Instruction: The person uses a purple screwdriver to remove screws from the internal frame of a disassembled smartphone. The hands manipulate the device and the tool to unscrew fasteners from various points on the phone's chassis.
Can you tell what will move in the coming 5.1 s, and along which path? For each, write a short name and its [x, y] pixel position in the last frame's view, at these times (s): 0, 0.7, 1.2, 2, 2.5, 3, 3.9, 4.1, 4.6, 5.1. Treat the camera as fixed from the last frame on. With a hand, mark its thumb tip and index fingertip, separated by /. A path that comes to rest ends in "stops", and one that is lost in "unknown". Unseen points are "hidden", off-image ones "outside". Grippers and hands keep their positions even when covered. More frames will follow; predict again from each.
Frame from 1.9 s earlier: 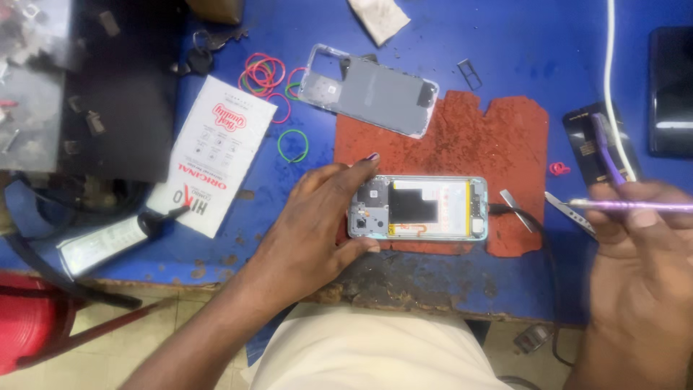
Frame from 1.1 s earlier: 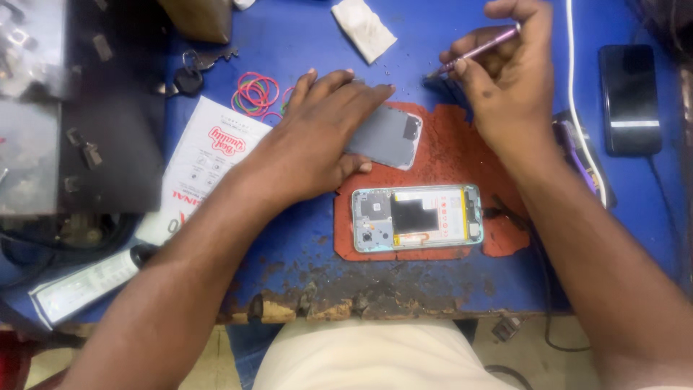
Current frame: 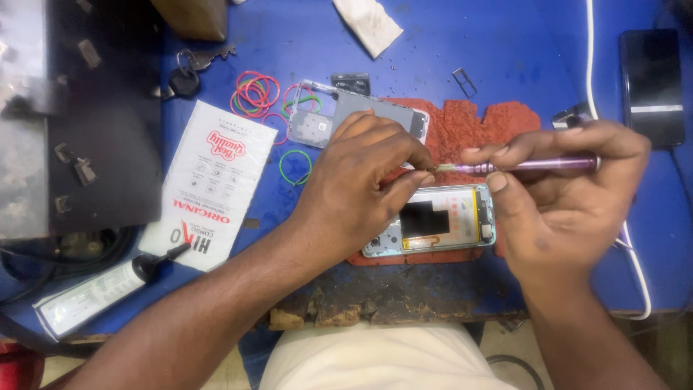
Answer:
purple screwdriver: [522, 166] [482, 202] [446, 222] [450, 222] [444, 222] [466, 173] [511, 73] [525, 76] [523, 62] [434, 169]
gray phone back cover: [357, 109] [357, 109] [357, 109] [357, 109] [365, 131] [298, 59] [274, 61] stops
left hand: [430, 181]/[421, 169] [373, 189]/[415, 130] [366, 141]/[378, 122] [368, 143]/[381, 105] [343, 158]/[364, 69] [313, 107]/[266, 26] [314, 100]/[333, 86] [316, 105]/[334, 85] [323, 103]/[336, 85] [332, 101]/[335, 83]
right hand: [498, 164]/[562, 145] [462, 208]/[502, 179] [441, 232]/[458, 222] [426, 232]/[449, 221] [426, 236]/[442, 217] [413, 237]/[430, 218] [486, 81]/[540, 46] [495, 79]/[547, 53] [498, 73]/[556, 34] [423, 176]/[447, 147]

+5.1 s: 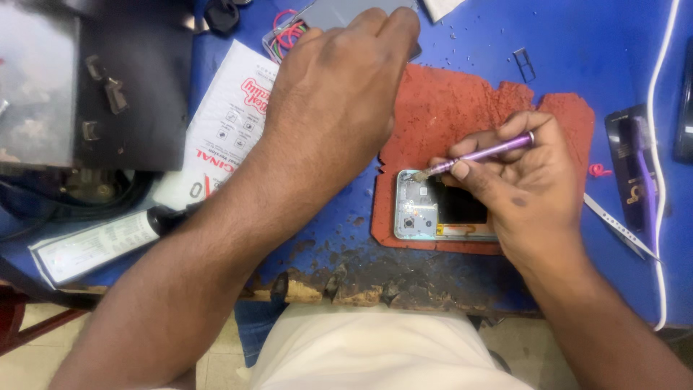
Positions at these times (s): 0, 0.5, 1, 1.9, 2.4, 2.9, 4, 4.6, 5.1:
purple screwdriver: [479, 154] [479, 155] [460, 178] [443, 178] [450, 170] hidden hidden [554, 27] [576, 91]
left hand: [391, 64]/[400, 43] [389, 62]/[405, 38] [375, 62]/[399, 29] [391, 55]/[402, 35] [381, 57]/[391, 34] [371, 66]/[391, 37] [388, 56]/[399, 36] [378, 53]/[393, 37] [372, 61]/[394, 33]
right hand: [464, 161]/[496, 132] [462, 163]/[498, 138] [448, 184]/[484, 167] [430, 186]/[458, 175] [410, 185]/[451, 151] [416, 196]/[447, 182] [419, 190]/[443, 176] [533, 34]/outside [540, 102]/[614, 74]

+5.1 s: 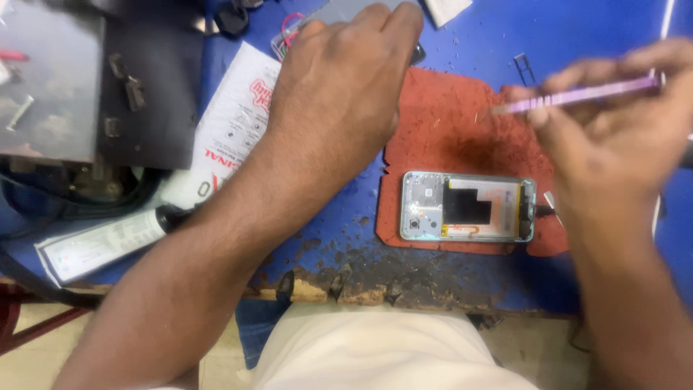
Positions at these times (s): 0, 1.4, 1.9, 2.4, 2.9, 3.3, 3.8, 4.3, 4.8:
purple screwdriver: [579, 95] [487, 237] [482, 246] [437, 242] [436, 237] [435, 233] [486, 155] [546, 63] [573, 77]
left hand: [381, 64]/[404, 38] [393, 64]/[410, 44] [386, 64]/[412, 46] [393, 65]/[414, 40] [383, 73]/[407, 47] [390, 67]/[408, 51] [380, 73]/[408, 34] [388, 64]/[404, 42] [403, 58]/[407, 39]
right hand: [544, 106]/[616, 80] [467, 239]/[523, 232] [462, 247]/[504, 242] [433, 260]/[446, 252] [432, 267]/[446, 251] [430, 263]/[439, 253] [431, 260]/[444, 251] [523, 75]/[571, 43] [539, 94]/[605, 59]

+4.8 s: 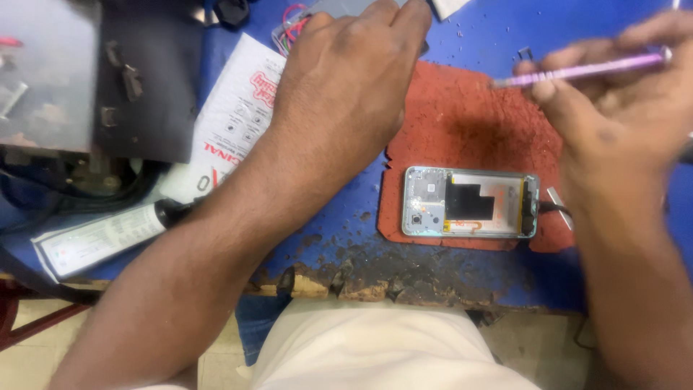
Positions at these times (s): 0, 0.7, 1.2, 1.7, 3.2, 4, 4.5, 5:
purple screwdriver: [581, 71] [515, 203] [513, 208] hidden [460, 232] [539, 14] [581, 84] [568, 130]
left hand: [410, 51]/[414, 31] [393, 58]/[421, 40] [398, 58]/[421, 40] [387, 59]/[418, 38] [392, 61]/[413, 41] [389, 55]/[404, 36] [444, 87]/[438, 74] [478, 137]/[477, 129]
right hand: [546, 89]/[615, 53] [495, 211]/[534, 181] [494, 214]/[535, 189] [462, 258]/[470, 247] [461, 253]/[466, 232] [512, 25]/outside [552, 85]/[631, 56] [537, 128]/[617, 117]

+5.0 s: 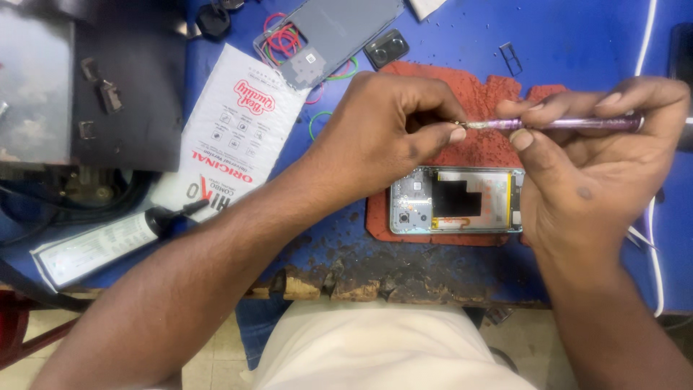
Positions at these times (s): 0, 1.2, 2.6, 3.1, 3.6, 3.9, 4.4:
purple screwdriver: [552, 124] [554, 139] [578, 148] [461, 215] [440, 220] [434, 209] hidden
left hand: [462, 134]/[461, 126] [452, 136]/[448, 135] [444, 134]/[442, 133] [424, 100]/[433, 115] [422, 96]/[421, 119] [423, 95]/[425, 121] [435, 104]/[435, 108]
right hand: [521, 123]/[600, 109] [530, 135]/[586, 132] [541, 144]/[597, 127] [445, 219]/[474, 211] [434, 224]/[457, 216] [416, 225]/[429, 211] [412, 227]/[421, 211]

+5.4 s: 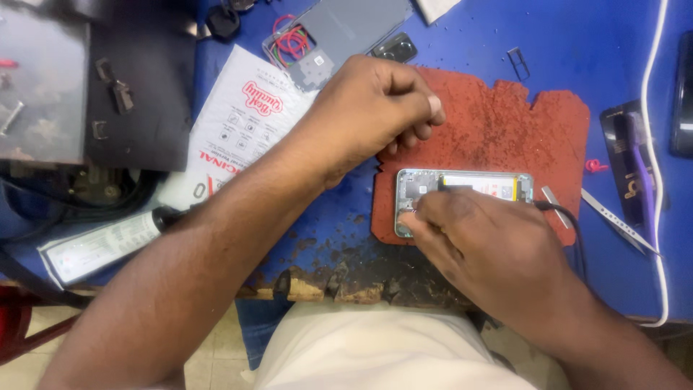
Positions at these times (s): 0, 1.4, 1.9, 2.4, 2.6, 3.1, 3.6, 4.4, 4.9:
purple screwdriver: hidden [545, 152] [546, 191] [444, 238] hidden hidden hidden hidden [514, 164]
left hand: [435, 104]/[436, 121] [455, 113]/[440, 148] [423, 112]/[443, 109] [414, 86]/[438, 88] [411, 84]/[438, 88] [410, 110]/[438, 101] [422, 56]/[444, 88] [427, 58]/[447, 87] [437, 62]/[470, 99]
right hand: [407, 228]/[423, 219] [525, 140]/[593, 139] [508, 181]/[559, 172] [439, 251]/[451, 244] [433, 249]/[453, 246] [414, 268]/[424, 259] [412, 274]/[411, 259] [419, 272]/[417, 251] [488, 157]/[542, 155]

